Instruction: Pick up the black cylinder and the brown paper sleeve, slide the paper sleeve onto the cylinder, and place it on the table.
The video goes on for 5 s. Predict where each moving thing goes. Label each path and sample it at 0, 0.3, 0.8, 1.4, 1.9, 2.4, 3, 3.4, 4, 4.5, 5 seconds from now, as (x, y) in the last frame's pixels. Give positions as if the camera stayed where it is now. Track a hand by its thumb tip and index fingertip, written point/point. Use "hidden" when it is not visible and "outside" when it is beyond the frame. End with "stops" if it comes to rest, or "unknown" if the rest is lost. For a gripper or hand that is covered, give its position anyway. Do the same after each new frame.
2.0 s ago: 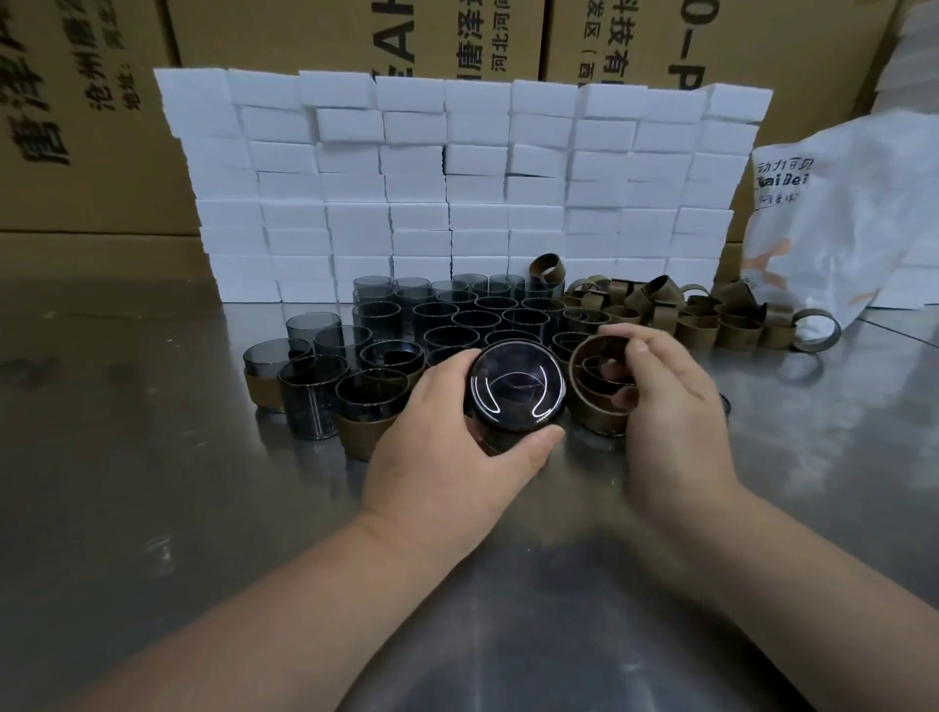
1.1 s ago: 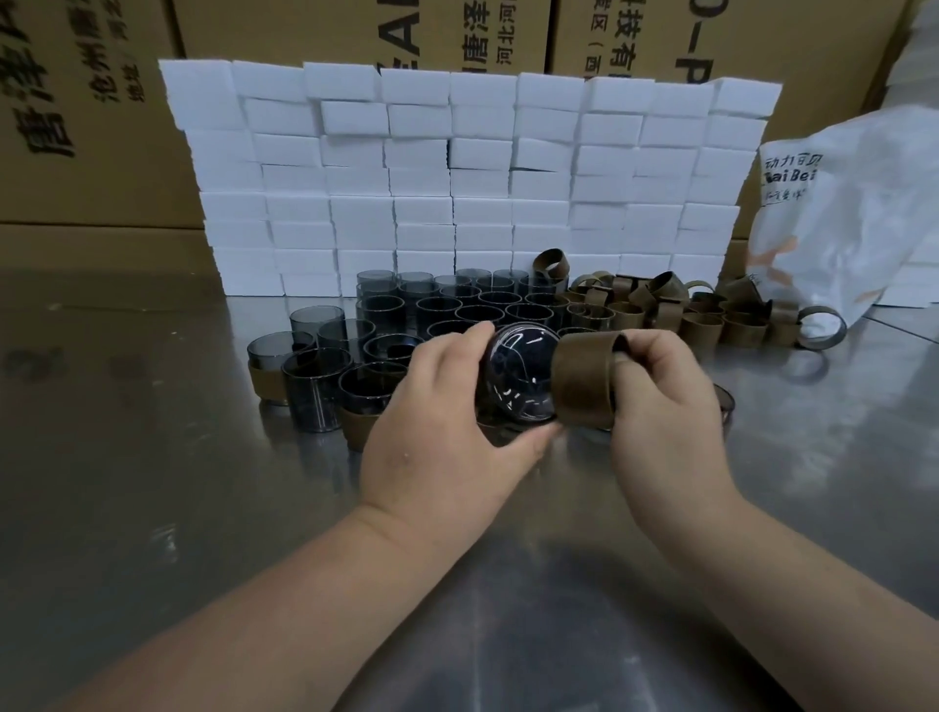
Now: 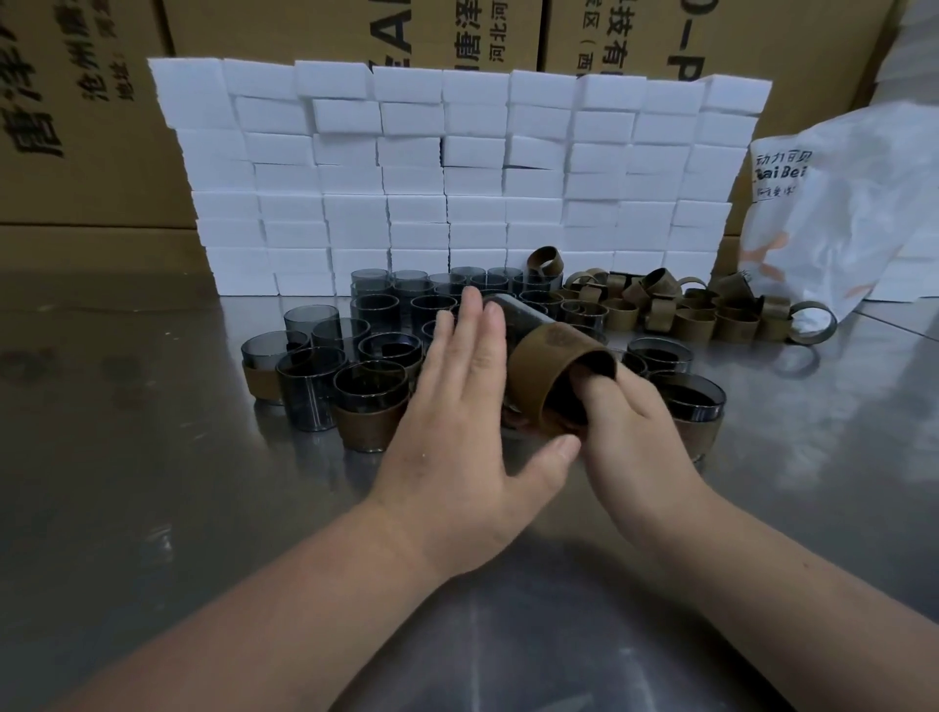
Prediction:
black translucent cylinder: (528, 341) (512, 342) (518, 339) (521, 350) (494, 363) (525, 387) (507, 414) (500, 426) (499, 441) (499, 451) (513, 466)
brown paper sleeve: (560, 379) (534, 371) (528, 366) (527, 357) (500, 366) (536, 417) (508, 443) (502, 444) (499, 444) (499, 453) (514, 473)
left hand: (576, 442)/(502, 293) (520, 379)/(476, 290) (493, 379)/(479, 286) (486, 347)/(491, 292) (457, 336)/(448, 296) (502, 376)/(499, 306) (445, 345)/(500, 369) (430, 347)/(497, 379) (424, 335)/(478, 399) (422, 325)/(480, 420) (446, 350)/(515, 438)
right hand: (563, 357)/(518, 339) (533, 377)/(516, 329) (541, 405)/(537, 329) (544, 384)/(530, 341) (507, 414)/(523, 341) (560, 350)/(518, 337) (539, 374)/(509, 376) (531, 377)/(514, 398) (526, 387)/(521, 423) (531, 383)/(525, 432) (556, 350)/(518, 438)

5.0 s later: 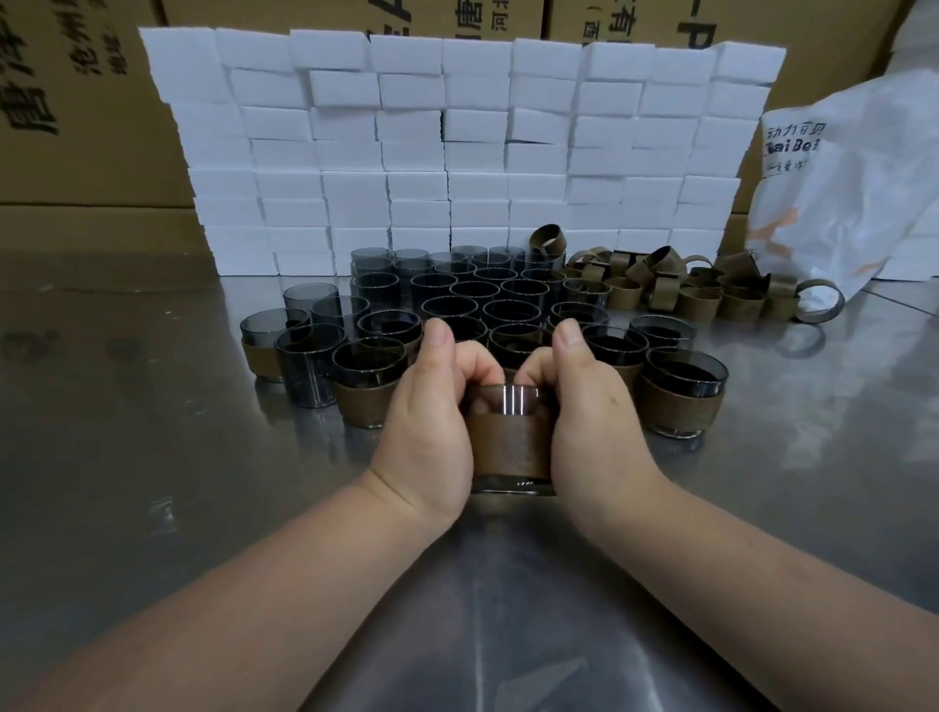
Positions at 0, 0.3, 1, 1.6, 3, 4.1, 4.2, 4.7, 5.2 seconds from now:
black translucent cylinder: (511, 437) (514, 444) (516, 457) (517, 458) (559, 401) (523, 382) stops
brown paper sleeve: (511, 445) (514, 451) (516, 459) (517, 460) (563, 424) (522, 399) stops
left hand: (442, 321)/(512, 410) (481, 331)/(510, 425) (492, 340)/(505, 443) (497, 344)/(507, 444) (541, 414)/(548, 431) (550, 438)/(516, 479) (549, 434)/(508, 481) (558, 434)/(501, 478) (572, 442)/(521, 484)
right hand: (555, 321)/(515, 410) (552, 324)/(525, 421) (547, 329)/(530, 440) (544, 330)/(539, 437) (584, 314)/(573, 337) (579, 318)/(558, 326) (583, 317)/(562, 325) (679, 251)/(706, 219) (623, 293)/(651, 242)

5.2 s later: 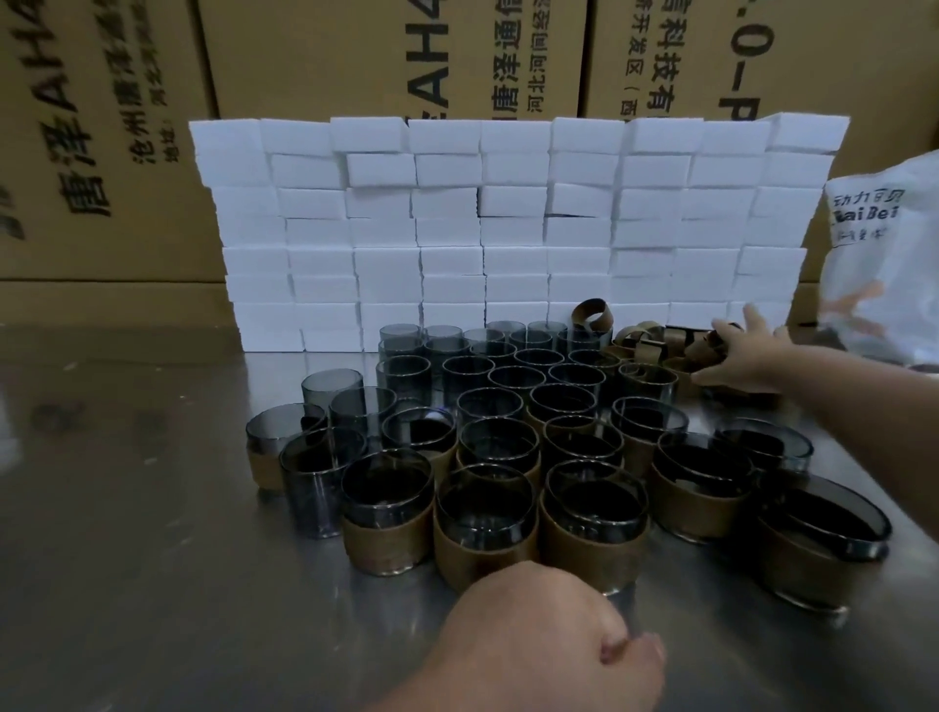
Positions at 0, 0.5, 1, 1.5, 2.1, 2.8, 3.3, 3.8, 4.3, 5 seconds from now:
black translucent cylinder: (577, 385) (577, 385) (577, 385) (577, 385) (579, 400) (598, 308) (592, 480) (569, 460) (572, 472) (628, 475)
brown paper sleeve: hidden (733, 388) (718, 354) (573, 292) (543, 359) (706, 250) (740, 446) (703, 483) (660, 500) (684, 522)
left hand: (675, 630)/(604, 698) (665, 623)/(575, 674) (652, 607)/(573, 676) (659, 609)/(600, 689) (658, 610)/(578, 686) (665, 604)/(636, 621) (660, 575)/(575, 410) (618, 510)/(485, 382) (609, 508)/(498, 361) (634, 538)/(546, 371)
right hand: (687, 378)/(714, 320) (737, 395)/(715, 377) (736, 347)/(725, 339) (585, 280)/(575, 335) (552, 339)/(571, 358) (679, 274)/(639, 284) (667, 458)/(600, 450) (687, 439)/(643, 445) (642, 468)/(597, 444) (691, 471)/(605, 451)

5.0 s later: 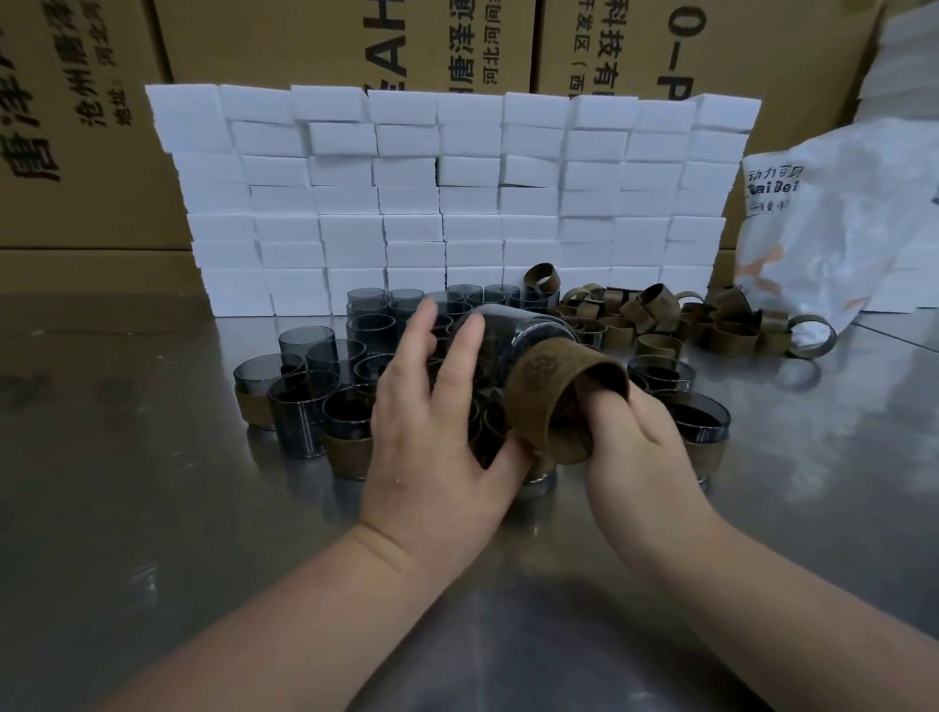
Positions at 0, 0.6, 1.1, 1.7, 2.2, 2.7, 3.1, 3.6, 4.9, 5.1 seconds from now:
black translucent cylinder: (516, 357) (505, 349) (503, 354) (508, 351) (507, 352) (503, 367) (481, 368) (483, 387) (497, 397) (493, 399)
brown paper sleeve: (565, 399) (525, 390) (504, 383) (511, 374) (510, 374) (507, 375) (491, 376) (485, 380) (497, 384) (494, 391)
left hand: (536, 417)/(478, 306) (496, 399)/(450, 320) (470, 379)/(460, 314) (468, 368)/(465, 312) (467, 360)/(463, 309) (470, 353)/(453, 326) (462, 378)/(433, 295) (449, 392)/(467, 315) (467, 380)/(483, 326) (471, 396)/(490, 335)
right hand: (572, 368)/(514, 355) (529, 394)/(498, 362) (505, 426)/(515, 354) (515, 417)/(512, 354) (519, 408)/(509, 358) (514, 410)/(519, 377) (491, 426)/(504, 361) (526, 404)/(495, 352) (530, 414)/(517, 324) (523, 425)/(505, 333)

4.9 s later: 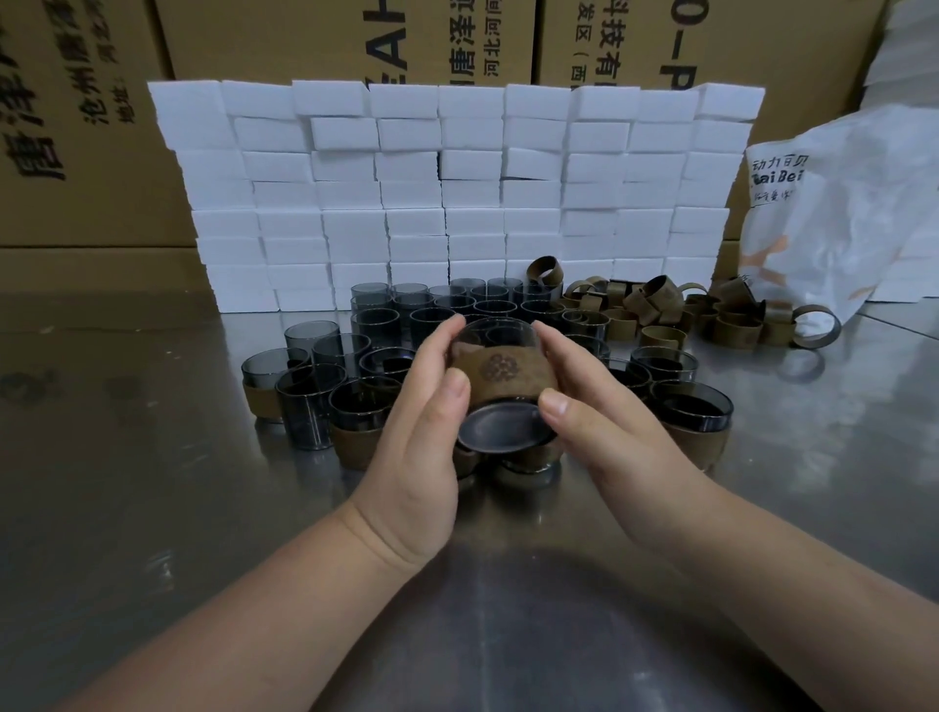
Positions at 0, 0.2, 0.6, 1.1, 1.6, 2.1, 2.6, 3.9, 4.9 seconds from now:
black translucent cylinder: (502, 386) (495, 391) (490, 392) (491, 399) (492, 403) (491, 408) (501, 412) (567, 454) (515, 494)
brown paper sleeve: (502, 374) (496, 382) (494, 391) (495, 390) (496, 390) (494, 392) (501, 392) (559, 456) (517, 494)
left hand: (472, 369)/(487, 318) (476, 386)/(494, 326) (502, 380)/(496, 321) (478, 372)/(490, 345) (471, 371)/(485, 362) (481, 372)/(479, 376) (476, 372)/(471, 378) (520, 419)/(536, 413) (456, 366)/(499, 459)
right hand: (534, 403)/(521, 315) (527, 414)/(509, 324) (524, 420)/(513, 321) (523, 410)/(509, 332) (521, 412)/(503, 336) (516, 417)/(497, 338) (518, 414)/(496, 339) (572, 369)/(588, 436) (543, 389)/(531, 466)

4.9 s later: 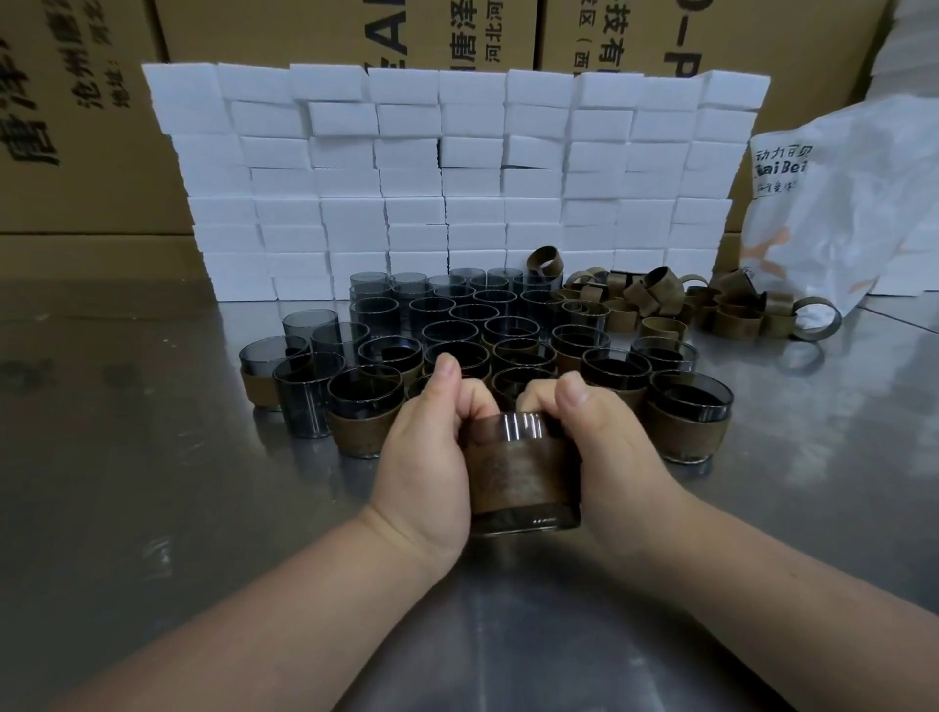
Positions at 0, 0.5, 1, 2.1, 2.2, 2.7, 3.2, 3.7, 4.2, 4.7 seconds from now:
black translucent cylinder: (519, 471) (521, 483) (516, 487) (598, 408) (595, 406) (589, 414) (588, 398) stops
brown paper sleeve: (519, 476) (520, 484) (516, 492) (592, 413) (590, 411) (587, 428) (588, 416) stops
left hand: (456, 352)/(499, 446) (464, 359)/(486, 457) (459, 367)/(488, 460) (497, 399)/(509, 417) (499, 400)/(509, 419) (500, 403)/(511, 422) (537, 428)/(536, 382) (531, 432)/(535, 365) (527, 427)/(537, 369) (520, 427)/(529, 407)
right hand: (544, 376)/(531, 453) (549, 358)/(531, 467) (508, 417)/(532, 475) (593, 342)/(620, 395) (582, 344)/(607, 393) (564, 365)/(561, 378) (574, 369)/(550, 340) (685, 300)/(665, 280) (706, 370)/(696, 388) (640, 314)/(652, 301)

